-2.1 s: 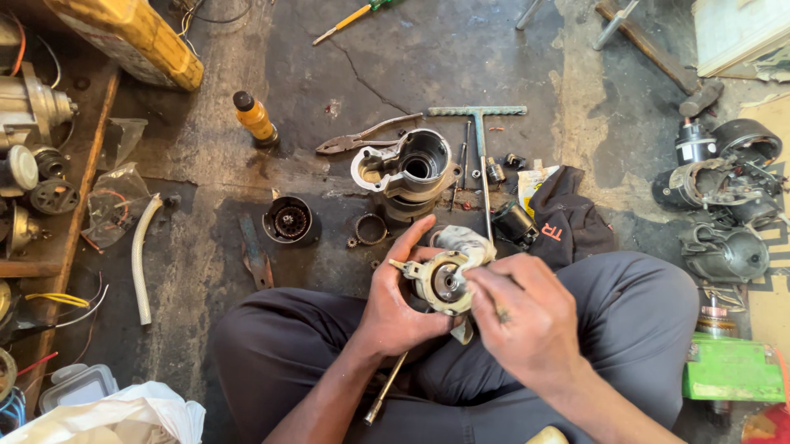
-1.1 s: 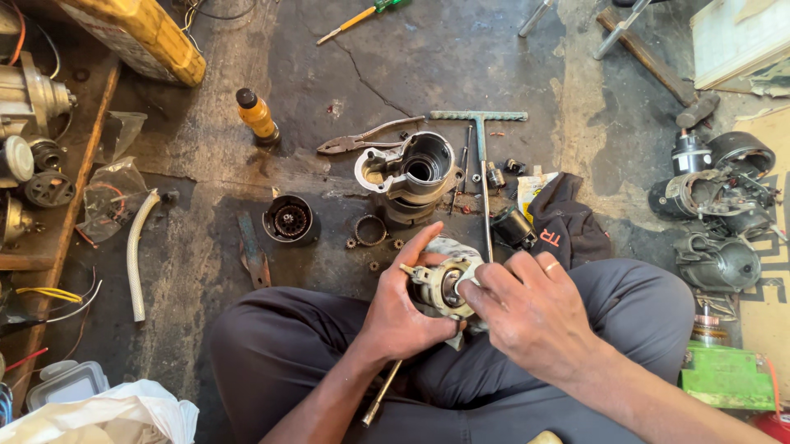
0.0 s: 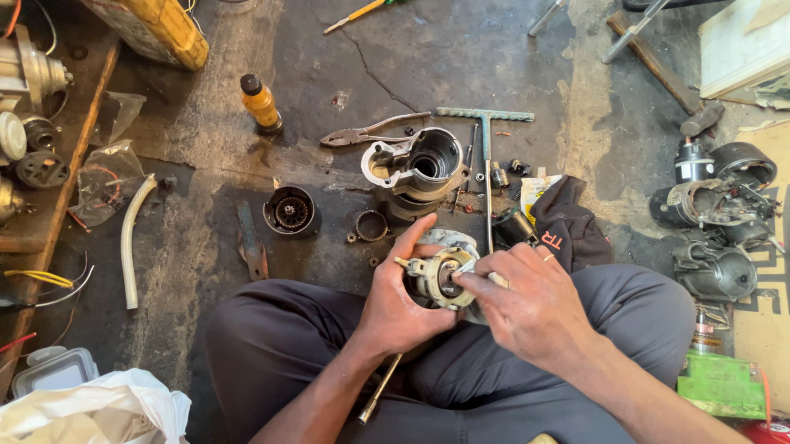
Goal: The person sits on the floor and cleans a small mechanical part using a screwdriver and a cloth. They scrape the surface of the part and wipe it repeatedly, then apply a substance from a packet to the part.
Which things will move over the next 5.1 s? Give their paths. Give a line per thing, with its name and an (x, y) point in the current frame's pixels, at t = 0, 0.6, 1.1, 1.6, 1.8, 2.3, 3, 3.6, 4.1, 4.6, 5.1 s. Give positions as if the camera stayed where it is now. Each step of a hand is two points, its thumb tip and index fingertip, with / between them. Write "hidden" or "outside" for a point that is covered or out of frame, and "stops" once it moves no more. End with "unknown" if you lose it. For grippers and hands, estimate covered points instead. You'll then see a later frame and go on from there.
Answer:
dirty gray cloth: (454, 243) (467, 253) (458, 246) (455, 245) (456, 246) (457, 245) (477, 254) (465, 241) (473, 244) (473, 248) (508, 248)
small thin metal rod: (495, 280) (527, 284) (496, 292) (494, 279) (494, 280) (497, 281) (507, 285) hidden hidden (515, 291) (576, 237)
left hand: (456, 314)/(434, 216) (461, 316)/(436, 217) (460, 317)/(439, 220) (463, 316)/(441, 220) (463, 317)/(442, 218) (463, 319)/(441, 220) (461, 323)/(440, 217) (461, 319)/(439, 217) (476, 318)/(441, 222) (465, 317)/(430, 217) (447, 325)/(432, 215)
right hand: (482, 302)/(460, 281) (498, 277)/(491, 268) (467, 285)/(470, 277) (468, 287)/(467, 274) (469, 288)/(468, 277) (471, 295)/(466, 276) (485, 301)/(474, 286) (474, 301)/(467, 278) (470, 297)/(467, 280) (484, 285)/(488, 275) (548, 233)/(548, 224)

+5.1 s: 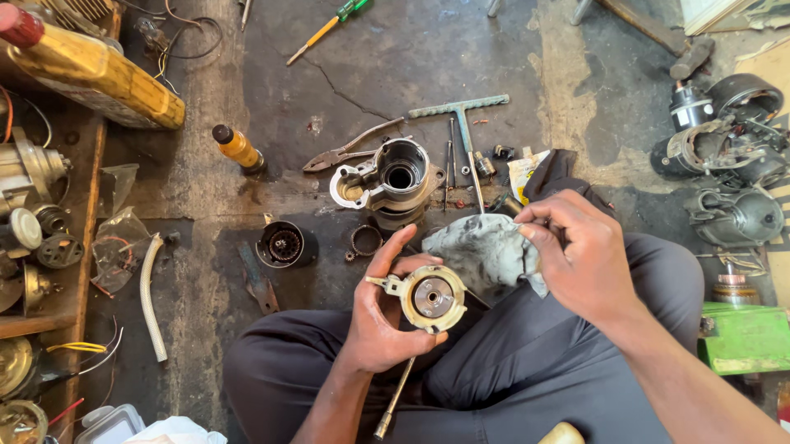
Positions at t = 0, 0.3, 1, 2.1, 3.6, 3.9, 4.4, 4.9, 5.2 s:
round cream gear housing with metal center: (432, 297) (429, 293) (416, 284) (403, 272) (401, 271) (399, 266) (410, 270) (415, 275) (416, 276)
dirty gray cloth: (486, 252) (490, 250) (471, 255) (464, 250) (472, 250) (468, 251) (454, 291) stops
cream-handled screwdriver: (562, 435) (562, 435) hidden (477, 194) (490, 190) (495, 210) (521, 246) (491, 285) (490, 289)
small thin metal rod: (551, 229) (556, 230) (402, 258) stops
left hand: (439, 337)/(411, 230) (439, 332)/(406, 228) (433, 319)/(390, 226) (419, 306)/(383, 220) (418, 305)/(382, 220) (414, 300)/(379, 216) (424, 300)/(388, 223) (430, 307)/(390, 228) (430, 306)/(391, 228)
right hand: (528, 228)/(527, 219) (529, 223)/(527, 215) outside/(521, 436) (479, 203)/(460, 187) (475, 204)/(488, 199) (472, 217)/(478, 216) (492, 263)/(503, 258) (486, 295)/(486, 282) (484, 292)/(486, 285)

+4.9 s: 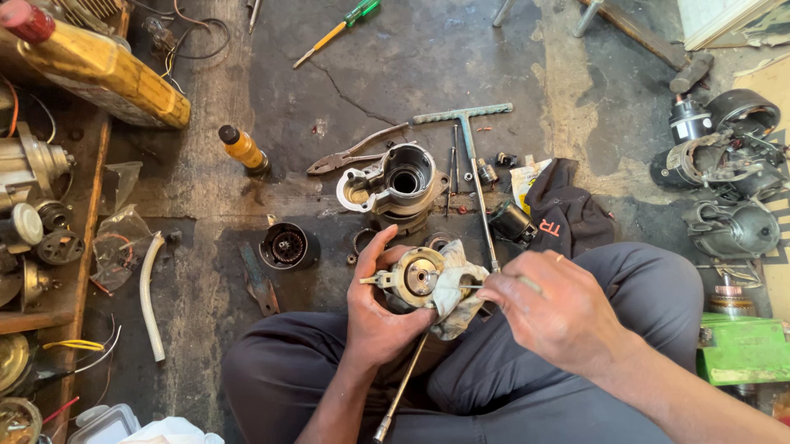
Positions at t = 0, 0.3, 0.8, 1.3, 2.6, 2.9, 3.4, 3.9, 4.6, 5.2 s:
round cream gear housing with metal center: (420, 276) (420, 277) (422, 275) (420, 272) (413, 284) (440, 305) (457, 320) (463, 331) (403, 288) (420, 309)
cream-handled screwdriver: (496, 287) (495, 291) (499, 297) (500, 317) (525, 309) (484, 302) (460, 289) (469, 282) hidden hidden
left hand: (434, 308)/(395, 229) (434, 307)/(397, 229) (436, 304)/(396, 228) (433, 300)/(387, 227) (426, 319)/(378, 222) (449, 346)/(410, 232) (455, 362)/(429, 239) (460, 371)/(444, 241) (409, 327)/(370, 216) (416, 345)/(397, 230)
right hand: (490, 297)/(491, 284) (488, 294)/(490, 287) (480, 296)/(481, 292) (473, 297)/(467, 306) (543, 322)/(559, 312) (506, 315)/(504, 297) (477, 310)/(467, 290) (466, 298)/(442, 290) (504, 286)/(507, 281) (539, 339)/(540, 328)

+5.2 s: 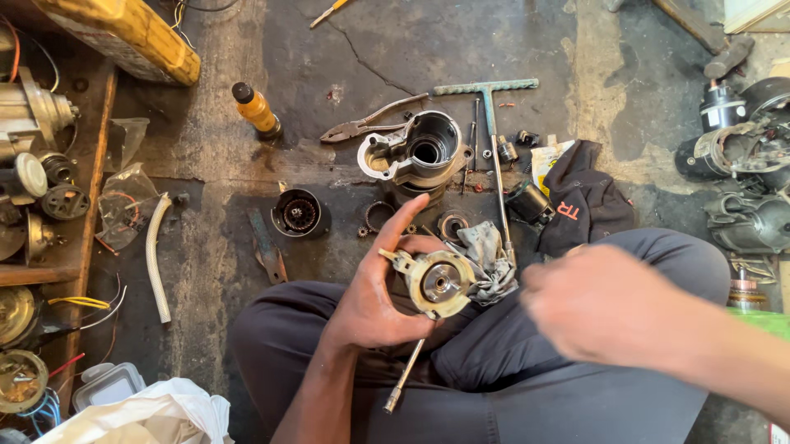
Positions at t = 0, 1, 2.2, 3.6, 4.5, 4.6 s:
round cream gear housing with metal center: (439, 284) (453, 291) (469, 308) (452, 294) (409, 263) (409, 259)
cream-handled screwdriver: hidden (522, 305) (509, 287) (549, 223) (523, 282) (537, 264)
left hand: (435, 319)/(419, 200) (453, 326)/(422, 214) (462, 349)/(458, 218) (445, 336)/(439, 211) (414, 303)/(381, 185) (414, 302)/(379, 184)
right hand: (556, 321)/(558, 310) (553, 324)/(546, 302) (555, 303)/(534, 286) (569, 228)/(545, 229) (562, 274)/(534, 274) (555, 266)/(538, 262)

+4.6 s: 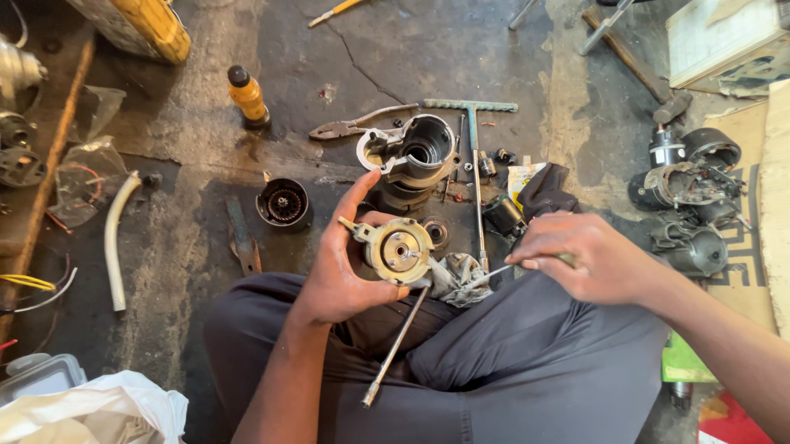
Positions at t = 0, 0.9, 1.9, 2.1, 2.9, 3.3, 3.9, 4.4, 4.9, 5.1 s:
round cream gear housing with metal center: (400, 250) (416, 257) (406, 258) (405, 256) (404, 257) (418, 266) (418, 274) (407, 258) stops
cream-handled screwdriver: (516, 264) (537, 251) (481, 295) (529, 299) (485, 303) (556, 306) (559, 273) (512, 204) stops
left hand: (403, 292)/(374, 176) (421, 293)/(392, 180) (409, 292)/(385, 183) (403, 290)/(383, 179) (407, 295)/(384, 182) (422, 307)/(397, 188) (420, 317)/(411, 188) (412, 300)/(394, 178) (405, 295)/(384, 179) (405, 297)/(386, 180)
right hand: (532, 266)/(517, 262) (555, 291)/(546, 272) (483, 290)/(475, 286) (523, 307)/(516, 286) (480, 308)/(482, 301) (549, 304)/(572, 284) (564, 275)/(594, 279) (501, 255)/(499, 239) (439, 237)/(435, 233) (437, 249)/(434, 243)

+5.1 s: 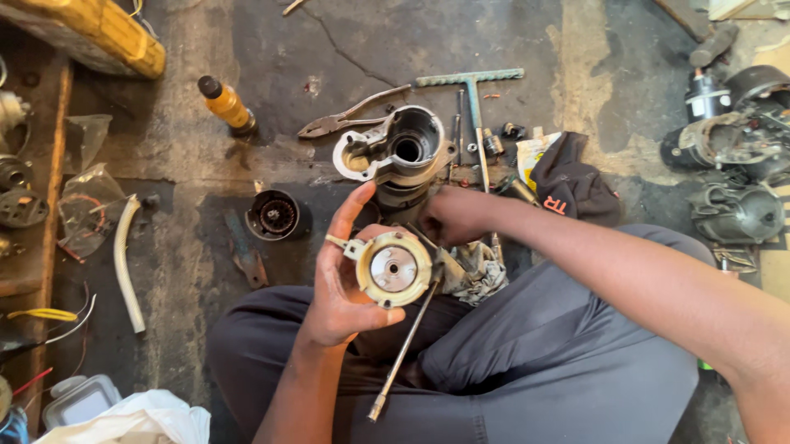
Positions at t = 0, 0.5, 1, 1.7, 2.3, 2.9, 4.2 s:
round cream gear housing with metal center: (393, 268) (394, 271) (396, 271) (396, 271) (442, 285) (455, 295) (467, 302)
dirty gray cloth: (472, 271) (472, 271) (472, 271) (467, 269) (521, 324) (507, 303) (509, 305)
cream-handled screwdriver: (518, 190) hidden hidden (518, 192) (552, 322) (527, 302) (520, 301)
left hand: (395, 313)/(368, 186) (395, 313)/(370, 189) (399, 315)/(372, 188) (401, 319)/(370, 189) (443, 327)/(415, 202) (458, 335)/(425, 208) (463, 347)/(452, 223)
right hand: (443, 241)/(439, 234) (464, 236)/(457, 231) (464, 261)/(449, 253) (500, 260)/(484, 247) (585, 348)/(572, 328) (561, 344)/(542, 310) (560, 317)/(531, 314)

